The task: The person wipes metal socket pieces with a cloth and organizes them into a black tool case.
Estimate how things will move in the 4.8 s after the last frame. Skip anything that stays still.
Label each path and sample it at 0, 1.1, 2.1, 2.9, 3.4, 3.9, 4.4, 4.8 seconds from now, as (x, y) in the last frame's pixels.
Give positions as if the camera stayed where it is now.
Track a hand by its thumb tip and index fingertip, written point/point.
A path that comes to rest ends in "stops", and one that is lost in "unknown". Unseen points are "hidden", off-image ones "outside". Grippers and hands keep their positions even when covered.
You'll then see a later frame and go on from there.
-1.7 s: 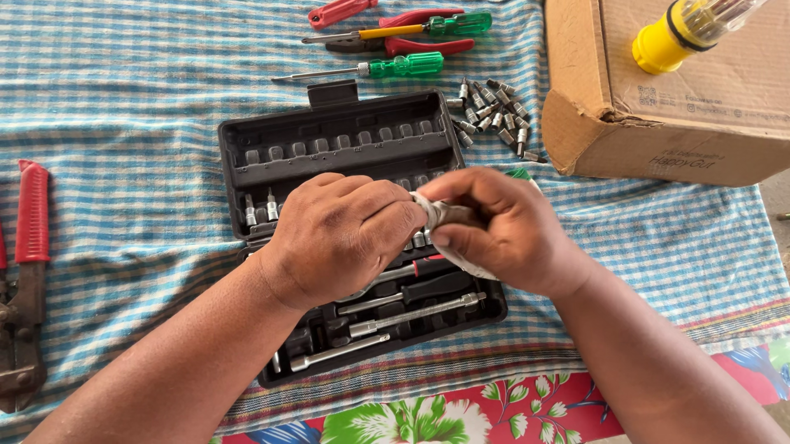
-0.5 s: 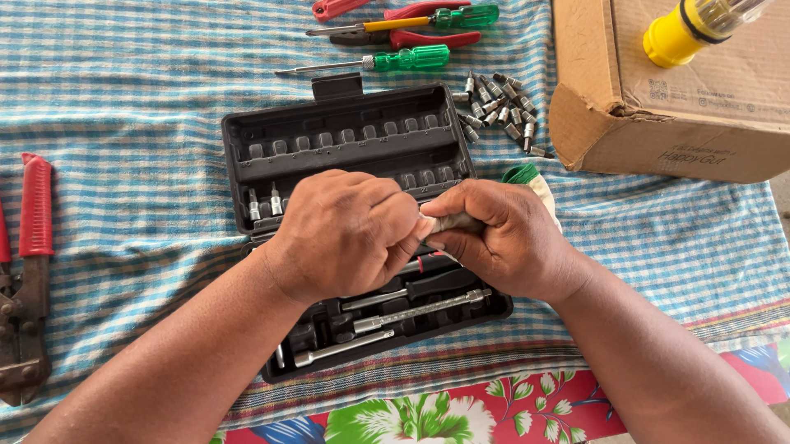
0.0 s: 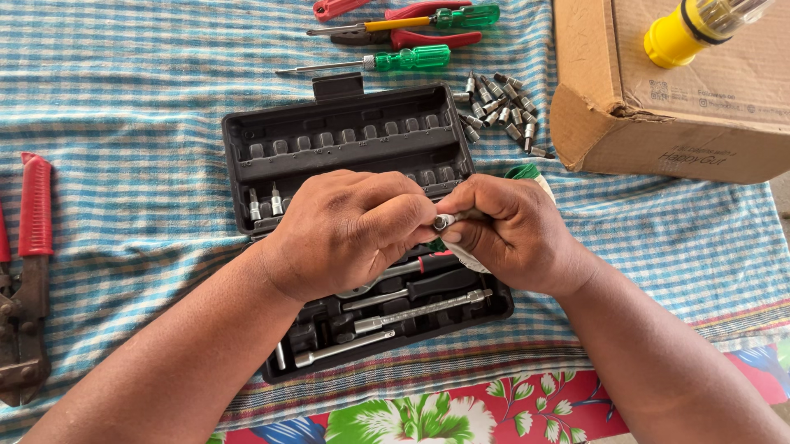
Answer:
white cloth with green edge: (472, 242) (458, 234) (458, 235) (458, 234) (462, 226) stops
metal bit socket: (441, 222) hidden (428, 221) (427, 220) (353, 161) (326, 183) (306, 199) hidden
left hand: (440, 235)/(422, 219) (436, 230)/(421, 223) (435, 223)/(391, 236) (443, 228)/(403, 224) (374, 163)/(354, 149) (273, 189)/(301, 189) (311, 187)/(294, 170) (323, 169)/(279, 207)
right hand: (442, 232)/(442, 216) (443, 228)/(453, 213) (446, 227)/(458, 219) (445, 228)/(453, 218) (450, 220)/(463, 207) (448, 221)/(458, 207) stops

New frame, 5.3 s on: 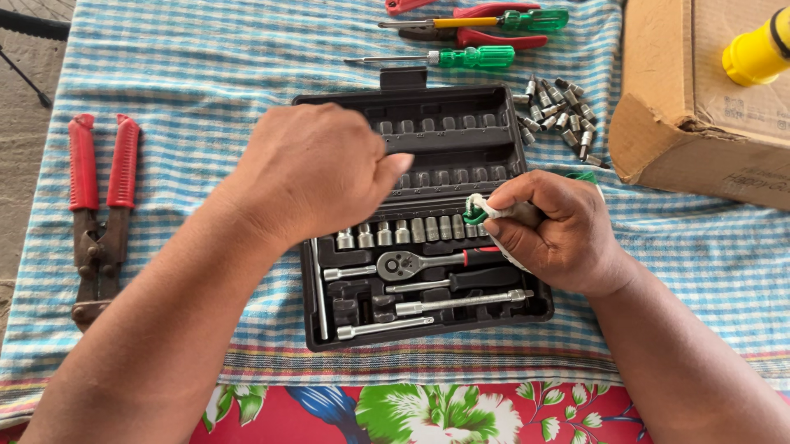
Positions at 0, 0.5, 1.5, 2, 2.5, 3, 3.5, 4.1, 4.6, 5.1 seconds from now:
white cloth with green edge: (502, 224) (584, 238) (594, 257) (593, 257) (549, 258) (537, 261) (569, 221) (514, 218) (504, 222) (507, 223)
metal bit socket: (569, 138) (569, 138) (566, 156) (570, 161) (509, 204) (495, 212) (499, 199) (481, 191) (475, 206) hidden
left hand: (405, 160)/(355, 193) (460, 236)/(430, 237) (460, 228)/(421, 233) (459, 225)/(419, 232) (488, 246)/(455, 216) (497, 240)/(472, 212) (479, 208)/(469, 205) (474, 207)/(467, 206) (475, 216)/(441, 223) (486, 226)/(461, 215)
right hand: (490, 222)/(500, 207) (571, 171)/(573, 173) (568, 156)/(560, 138) (566, 163)/(562, 147) (529, 197)/(522, 182) (513, 205)/(508, 191) (582, 187)/(599, 136) (496, 214)/(498, 186) (475, 226)/(495, 207) (478, 227)/(496, 209)

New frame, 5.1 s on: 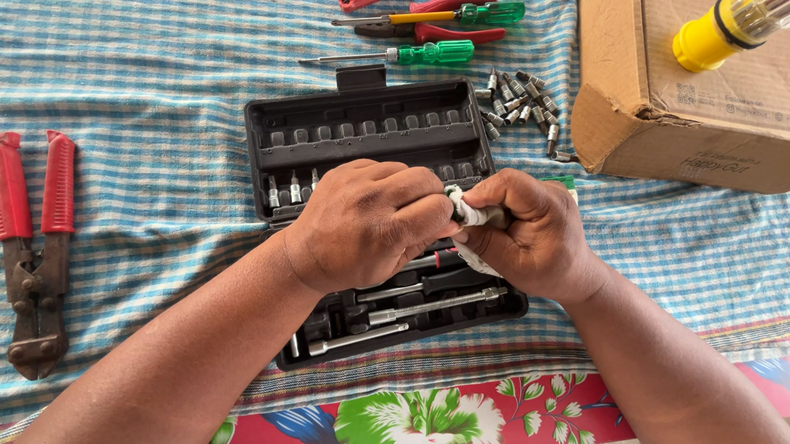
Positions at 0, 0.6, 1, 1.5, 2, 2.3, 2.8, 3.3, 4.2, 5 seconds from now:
white cloth with green edge: (479, 224) (491, 245) (491, 246) (490, 248) (502, 229) (500, 227) (484, 240) (479, 238) (480, 248) (475, 248)
metal bit socket: hidden hidden hidden (455, 189) (457, 197) hidden hidden hidden (445, 215) (435, 204)
left hand: (458, 230)/(432, 219) (449, 220)/(441, 210) (450, 214)/(441, 208) (449, 214)/(439, 204) (450, 199)/(459, 177) (438, 191)/(464, 162) (440, 210)/(433, 198) (442, 220)/(434, 214) (454, 234)/(434, 217) (451, 216)/(432, 209)
right hand: (450, 230)/(467, 211) (474, 222)/(475, 206) (480, 217)/(474, 203) (474, 227)/(471, 209) (498, 185)/(483, 173) (500, 176)/(483, 162) (463, 215)/(461, 198) (478, 206)/(452, 186) (456, 223)/(451, 197) (452, 220)/(452, 200)

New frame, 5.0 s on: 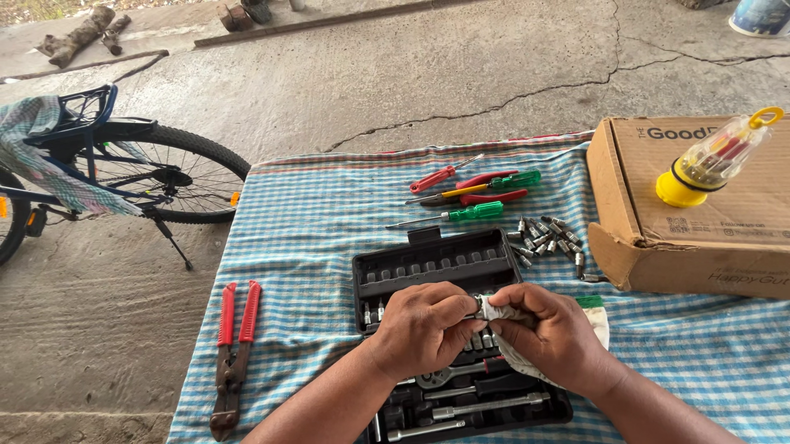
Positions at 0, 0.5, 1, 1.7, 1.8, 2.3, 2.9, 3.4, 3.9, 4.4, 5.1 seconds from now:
white cloth with green edge: (518, 350) (519, 353) (511, 345) (504, 353) (504, 354) (561, 319) (559, 319) (562, 325) (565, 353) (604, 353) (530, 358)
metal bit socket: (476, 311) (476, 315) (480, 316) (478, 327) (478, 328) (436, 271) (410, 303) (407, 306) hidden hidden hidden
metal bit socket: (590, 277) (590, 277) (590, 277) (590, 277) (590, 277) hidden hidden hidden hidden (588, 275) (496, 306)
left hand: (486, 320)/(472, 315) (486, 326)/(473, 315) (480, 319)/(476, 308) (484, 331)/(479, 320) (485, 333)/(474, 323) (439, 274)/(437, 265) (394, 295)/(409, 295) (389, 301)/(405, 303) (399, 317)/(397, 318) (398, 320)/(399, 320) (483, 329)/(455, 315)
right hand: (495, 325)/(494, 308) (496, 325)/(498, 315) (493, 326)/(491, 306) (486, 328)/(485, 321) (485, 329)/(486, 322) (558, 260)/(552, 261) (558, 262)/(552, 264) (553, 269)/(551, 269) (525, 304)/(533, 295) (587, 281)/(596, 279) (497, 318)/(500, 303)

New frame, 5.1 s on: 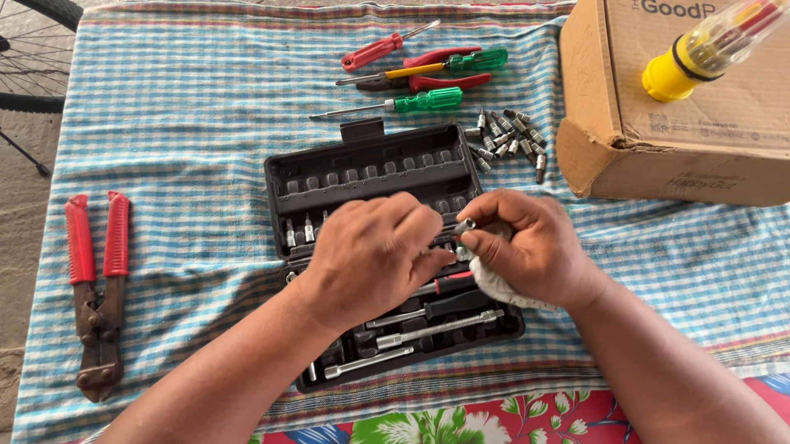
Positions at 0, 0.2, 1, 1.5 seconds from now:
white cloth with green edge: (500, 281) (493, 284) (504, 240) (469, 255)
metal bit socket: (464, 226) (456, 228) (442, 232) hidden
left hand: (451, 253)/(418, 238) (454, 252)/(431, 236) (434, 232)/(422, 232) (443, 239)/(433, 232)
right hand: (466, 239)/(468, 222) (460, 237)/(455, 228) (515, 186)/(508, 173) (454, 245)/(465, 231)

